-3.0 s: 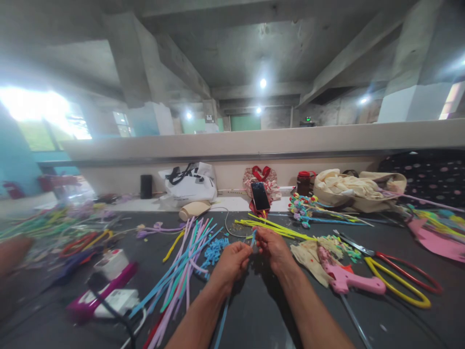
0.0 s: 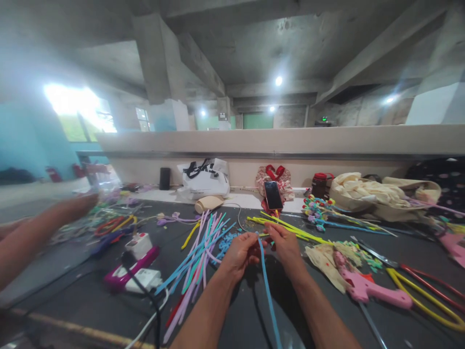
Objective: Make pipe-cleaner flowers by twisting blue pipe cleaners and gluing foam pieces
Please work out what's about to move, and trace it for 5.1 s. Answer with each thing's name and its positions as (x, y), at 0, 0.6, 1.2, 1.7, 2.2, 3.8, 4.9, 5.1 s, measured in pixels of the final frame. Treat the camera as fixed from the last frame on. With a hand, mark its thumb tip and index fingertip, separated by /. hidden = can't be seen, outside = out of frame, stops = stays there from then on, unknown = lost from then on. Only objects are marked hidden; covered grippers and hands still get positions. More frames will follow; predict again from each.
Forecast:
blue pipe cleaner: (267, 291) (246, 289) (243, 288) (258, 293) (260, 292) (247, 291) (249, 288) (250, 294)
thin wooden stick: hidden hidden (267, 234) (273, 229) (278, 226) (269, 232) hidden hidden
left hand: (262, 236)/(260, 241) (264, 243)/(261, 248) (264, 243)/(262, 249) (272, 252)/(267, 255) (276, 258)/(273, 264) (268, 245)/(264, 248) (257, 239)/(258, 246) (228, 232)/(232, 230)
right hand: (268, 229)/(262, 227) (264, 236)/(261, 239) (272, 227)/(266, 230) (265, 234)/(269, 244) (277, 224)/(276, 232) (263, 233)/(263, 243) (265, 236)/(262, 243) (265, 244)/(264, 251)

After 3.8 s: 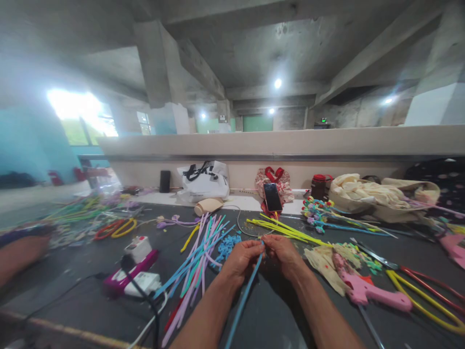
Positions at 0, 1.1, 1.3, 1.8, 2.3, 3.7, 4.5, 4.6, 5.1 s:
blue pipe cleaner: (246, 294) (248, 291) (249, 297) (253, 296) (259, 289) (258, 296) (257, 302) stops
blue pipe cleaner: hidden hidden hidden (190, 258) (215, 263) (205, 271) (203, 274) stops
left hand: (266, 247)/(263, 250) (256, 242)/(257, 249) (227, 234)/(231, 232) (222, 234)/(222, 238) (253, 245)/(252, 254) (261, 235)/(260, 238) (262, 238)/(260, 244) (261, 238)/(259, 243) (258, 238)/(258, 241)
right hand: (262, 235)/(262, 245) (264, 238)/(261, 245) (264, 246)/(263, 253) (273, 248)/(267, 248) (272, 228)/(268, 233) (266, 235)/(266, 241) (264, 241)/(259, 242) (263, 241)/(259, 241) (261, 239)/(256, 233)

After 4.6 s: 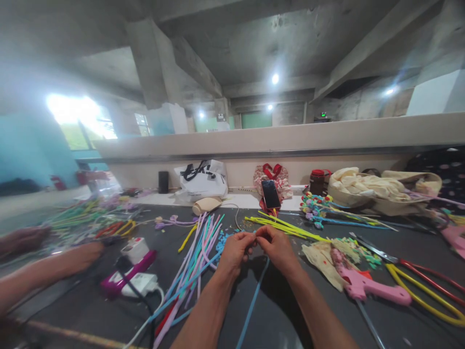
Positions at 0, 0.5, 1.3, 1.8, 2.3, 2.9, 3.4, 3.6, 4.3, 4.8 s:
left hand: (257, 236)/(255, 241) (254, 236)/(254, 239) (251, 239)/(251, 240) (255, 241)/(254, 246) (256, 243)/(254, 251) (254, 246)/(255, 247) (256, 240)/(253, 240) (257, 241)/(255, 239) (261, 241)/(257, 243) (262, 240)/(257, 248)
right hand: (259, 239)/(255, 238) (257, 237)/(252, 231) (255, 239)/(250, 239) (257, 243)/(257, 248) (260, 246)/(257, 250) (261, 244)/(255, 241) (259, 237)/(253, 235) (259, 236)/(255, 235) (261, 241)/(256, 240) (263, 239)/(259, 241)

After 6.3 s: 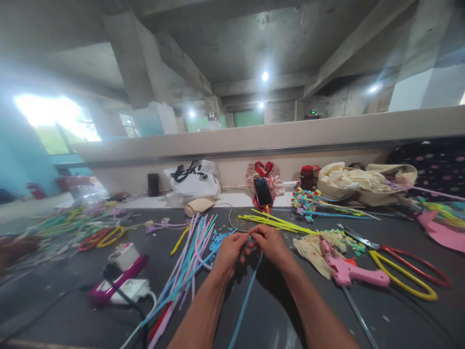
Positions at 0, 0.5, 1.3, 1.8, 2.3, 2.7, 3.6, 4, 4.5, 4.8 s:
right hand: (254, 236)/(248, 238) (254, 233)/(251, 237) (252, 231)/(247, 232) (254, 237)/(250, 238) (257, 232)/(255, 234) (247, 229)/(246, 233) (257, 222)/(252, 230) (253, 228)/(254, 229) (250, 234)/(249, 233) (251, 233)/(247, 235)

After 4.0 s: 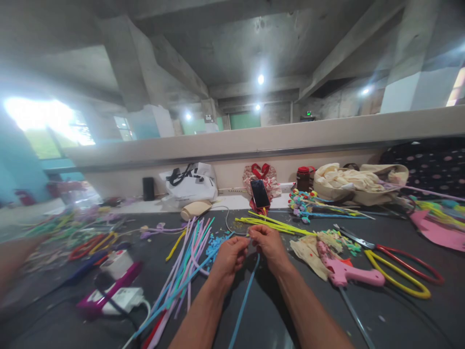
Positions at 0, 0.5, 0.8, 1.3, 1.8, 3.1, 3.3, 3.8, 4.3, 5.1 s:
blue pipe cleaner: (246, 299) (244, 301) (244, 302) (242, 306) (241, 309) (245, 295) (245, 296) (244, 304) (242, 310) (243, 304)
blue pipe cleaner: (187, 277) (185, 280) (184, 282) (184, 283) (190, 313) (231, 287) (231, 287) (229, 308) (226, 312) (228, 308)
blue pipe cleaner: hidden hidden hidden hidden hidden hidden hidden hidden (170, 288) (229, 289)
left hand: (251, 241)/(248, 245) (246, 240)/(248, 240) (245, 239)/(247, 240) (244, 238)/(245, 240) (243, 240)/(246, 240) (243, 272)/(242, 283) (239, 274)/(240, 282) (218, 259)/(220, 261) (206, 262)/(207, 263) (240, 252)/(240, 270)
right hand: (249, 231)/(250, 232) (247, 237)/(245, 237) (248, 236)/(244, 238) (248, 235)/(245, 240) (247, 235)/(244, 241) (264, 222)/(264, 229) (268, 221)/(266, 227) (266, 225)/(263, 228) (262, 227)/(260, 231) (265, 223)/(263, 230)

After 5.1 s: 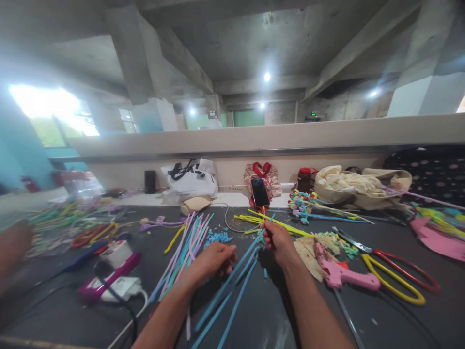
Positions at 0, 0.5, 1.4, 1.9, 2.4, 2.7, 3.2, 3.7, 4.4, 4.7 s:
blue pipe cleaner: (238, 301) (240, 295) (243, 292) (247, 292) (246, 290) (245, 293) (244, 303) (245, 302) (243, 299) (244, 297)
blue pipe cleaner: (223, 303) (225, 299) (234, 292) (238, 290) (238, 291) (235, 296) (231, 307) (233, 305) (234, 300) (237, 296)
blue pipe cleaner: (225, 285) (225, 292) (229, 283) (225, 270) (216, 281) (210, 288) (216, 302) (216, 298) (217, 288) (217, 286)
left hand: (237, 249)/(236, 267) (248, 241)/(248, 240) (249, 244)/(252, 249) (232, 229)/(233, 231) unknown
right hand: (263, 222)/(261, 229) (252, 227)/(251, 237) (249, 230)/(251, 235) (248, 242)/(249, 247) (251, 231)/(246, 228) (246, 238)/(242, 229) (248, 240)/(247, 243) (250, 239)/(249, 243) (243, 236)/(244, 237) (239, 236)/(237, 238)

